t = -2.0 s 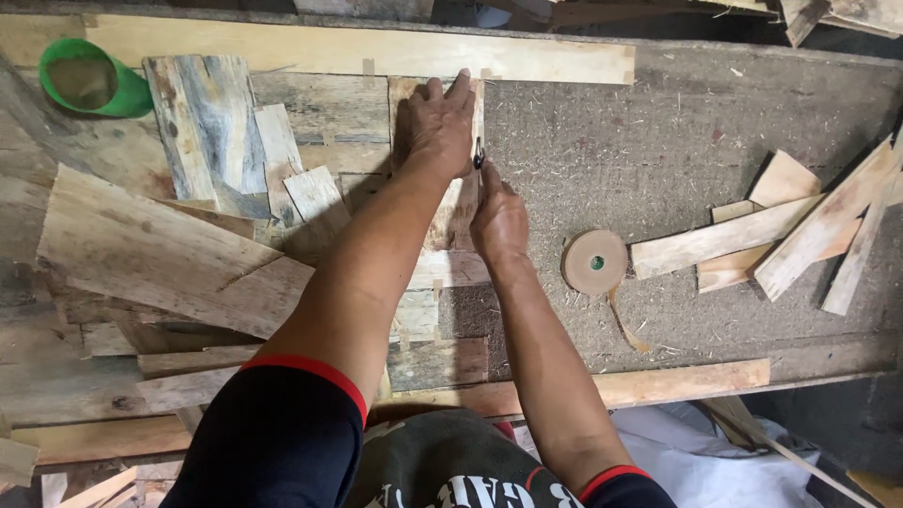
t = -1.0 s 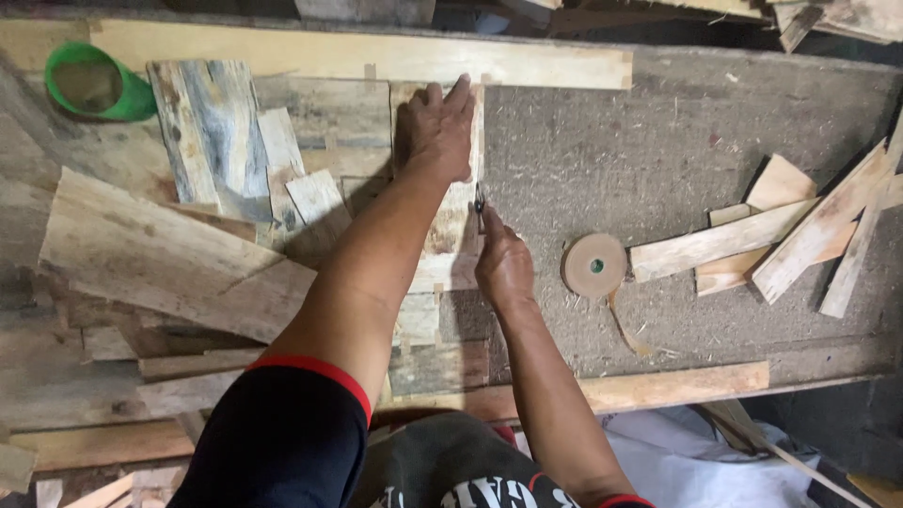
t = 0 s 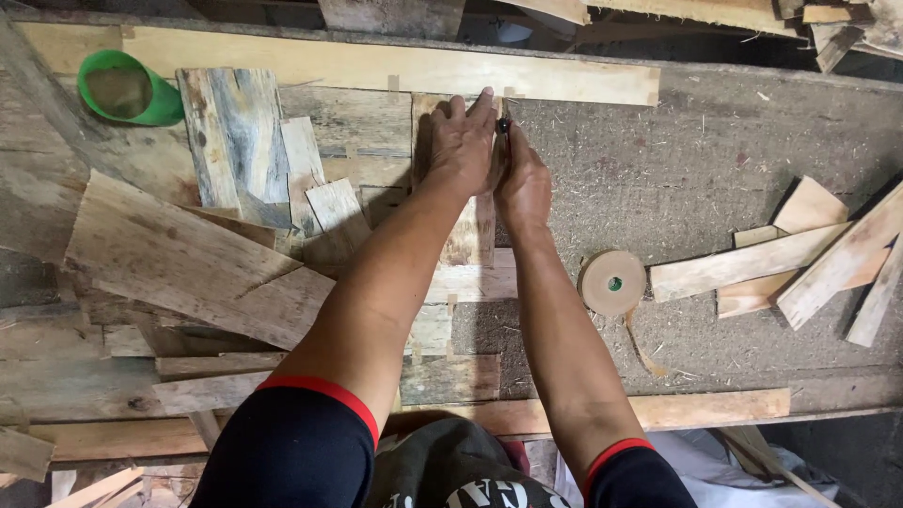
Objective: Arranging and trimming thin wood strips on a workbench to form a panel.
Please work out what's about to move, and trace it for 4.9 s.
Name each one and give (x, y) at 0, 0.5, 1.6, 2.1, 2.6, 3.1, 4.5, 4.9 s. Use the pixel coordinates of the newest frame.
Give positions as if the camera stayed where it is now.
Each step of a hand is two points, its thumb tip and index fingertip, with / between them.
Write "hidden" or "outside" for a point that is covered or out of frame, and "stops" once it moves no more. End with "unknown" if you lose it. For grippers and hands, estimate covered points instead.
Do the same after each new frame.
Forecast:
red utility knife: (504, 127) (503, 133) (499, 182) (496, 202) (511, 221) (505, 128) (500, 166) (502, 176)
left hand: (480, 172)/(485, 104) (478, 183)/(486, 107) (473, 189)/(485, 101) (471, 191)/(484, 102) (471, 190)/(485, 105) (480, 188)/(486, 105) (471, 183)/(488, 108) (473, 184)/(488, 108)
right hand: (508, 147)/(515, 121) (518, 151)/(510, 127) (514, 206)/(507, 179) (519, 235)/(505, 202) (521, 237)/(516, 210) (509, 150)/(516, 123) (514, 191)/(506, 165) (516, 206)/(508, 176)

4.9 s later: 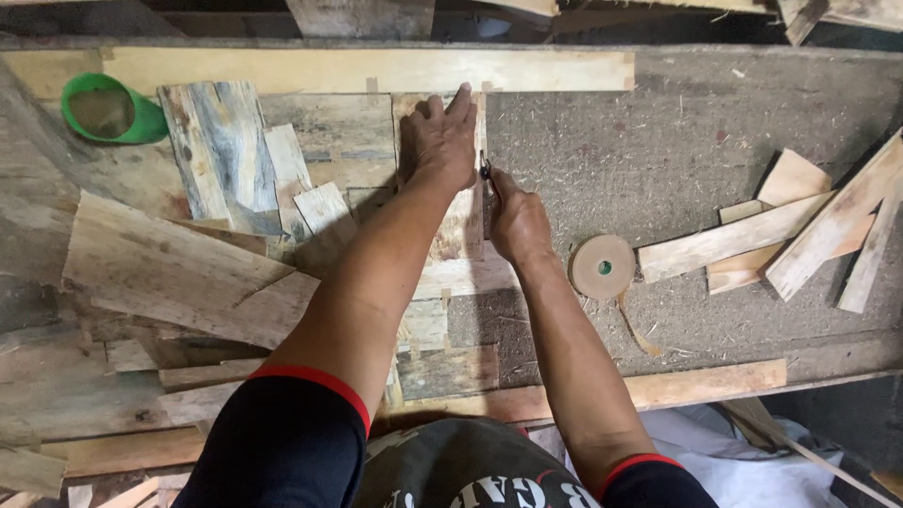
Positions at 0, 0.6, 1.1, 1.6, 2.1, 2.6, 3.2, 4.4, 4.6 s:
red utility knife: (485, 171) (486, 203) (496, 178) (483, 173) (487, 201) (501, 184) (486, 171) (509, 234) (508, 234)
stained rectangular veneer piece: (464, 214) (462, 217) (459, 214) (456, 214) (462, 208) (462, 215) (464, 215) (454, 185) (454, 192)
left hand: (458, 181)/(467, 105) (460, 182)/(468, 101) (460, 188)/(467, 104) (457, 181)/(464, 97) (461, 187)/(468, 99) (461, 190)/(465, 101) (461, 177)/(467, 100) (433, 174)/(402, 143) (415, 190)/(394, 159)
right hand: (501, 199)/(492, 170) (507, 231)/(494, 201) (510, 205)/(504, 177) (503, 193)/(492, 165) (508, 237)/(494, 206) (518, 205)/(508, 182) (504, 192)/(494, 166) (491, 247)/(509, 230) (492, 249)/(502, 240)

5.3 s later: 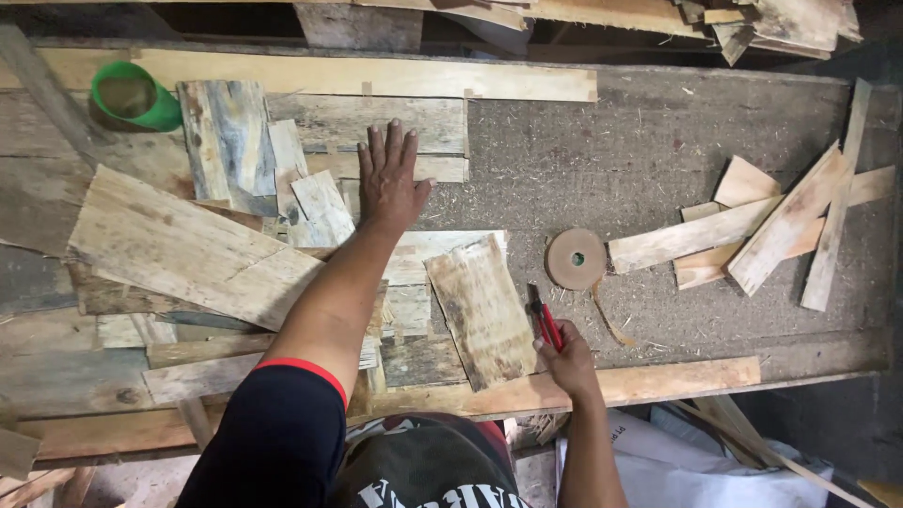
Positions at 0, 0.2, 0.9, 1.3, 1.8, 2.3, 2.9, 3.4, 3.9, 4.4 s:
red utility knife: (546, 322) (535, 316) (563, 330) stops
right hand: (538, 340)/(545, 329) (536, 332)/(544, 320) (492, 227)/(497, 217) (472, 134)/(466, 131) (475, 129)/(465, 123) (462, 134)/(475, 132) (476, 127)/(474, 133) (471, 132)/(470, 136) (475, 129)/(470, 138) (467, 136)/(469, 159)

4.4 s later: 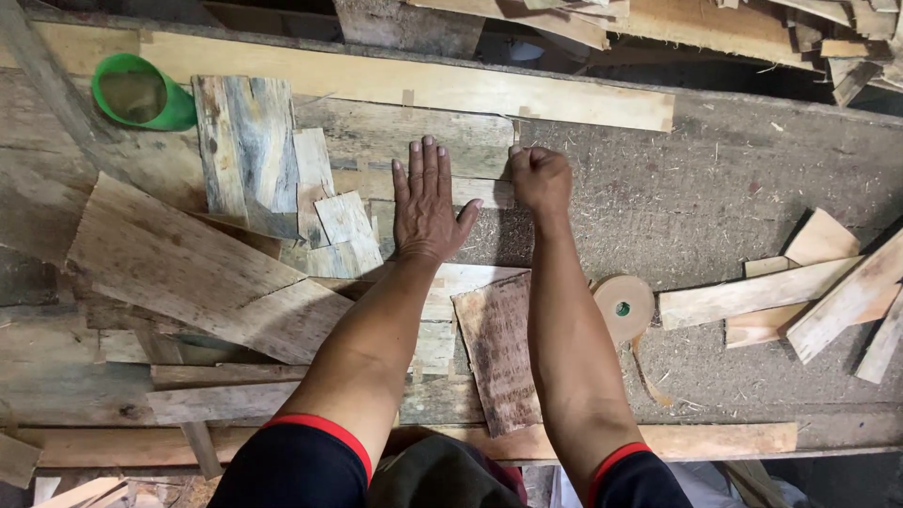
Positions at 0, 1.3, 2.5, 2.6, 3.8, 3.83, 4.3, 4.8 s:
right hand: (516, 149)/(515, 176) (530, 144)/(513, 151) (529, 145)/(511, 158) (525, 145)/(512, 155) (511, 153)/(494, 155) (506, 160)/(492, 156) (501, 201)/(509, 192) (510, 137)/(515, 146)

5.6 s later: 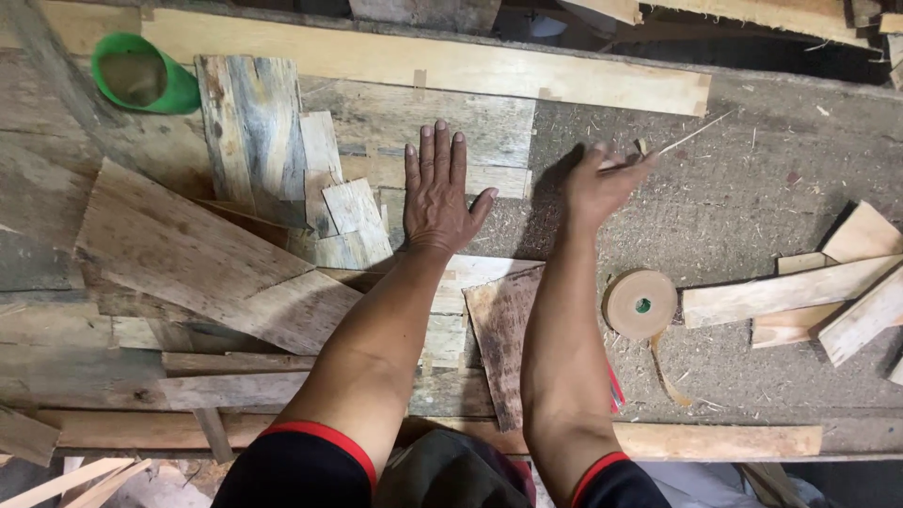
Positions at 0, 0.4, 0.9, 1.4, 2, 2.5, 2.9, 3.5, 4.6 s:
thin wood sliver: (687, 137) (688, 134) (688, 134) (688, 134) (688, 134) (688, 134) (688, 134) (688, 134) (680, 154)
right hand: (607, 148)/(643, 146) (538, 132)/(545, 128) (535, 125)/(540, 136) (591, 155)/(585, 157) (528, 177)/(536, 176) (539, 164)/(525, 176) (535, 180)/(515, 174) (567, 192)/(586, 185) (601, 161)/(602, 155)

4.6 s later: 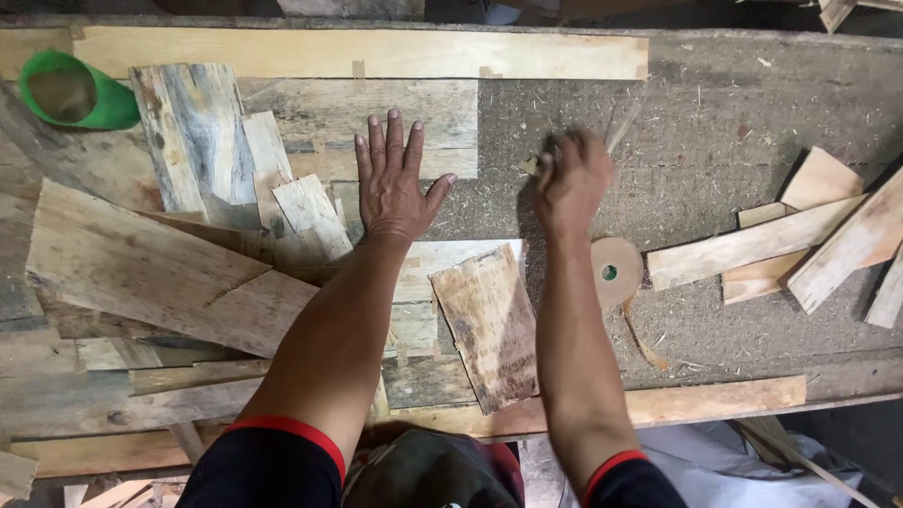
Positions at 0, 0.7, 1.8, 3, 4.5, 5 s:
long pale wood strip: (769, 238) (769, 238) (769, 238) (769, 238) (832, 221) (827, 227)
long narrow wood strip: (887, 294) (887, 294) (887, 294) (887, 294) outside outside
wide wood strip with brown streak: (849, 241) (849, 241) (849, 241) (849, 241) (849, 241) (874, 337)
thin wood sliver: (621, 127) (563, 113) (608, 366) hidden hidden hidden
left hand: (453, 175)/(416, 121) (455, 171)/(418, 116) (440, 165)/(417, 116) (473, 416)/(468, 404) (616, 254)/(623, 237) (620, 235)/(622, 235)
right hand: (550, 143)/(553, 138) (537, 166)/(553, 155) (595, 360)/(600, 356) (738, 368)/(778, 363) (823, 263)/(881, 261) (820, 264)/(849, 279)

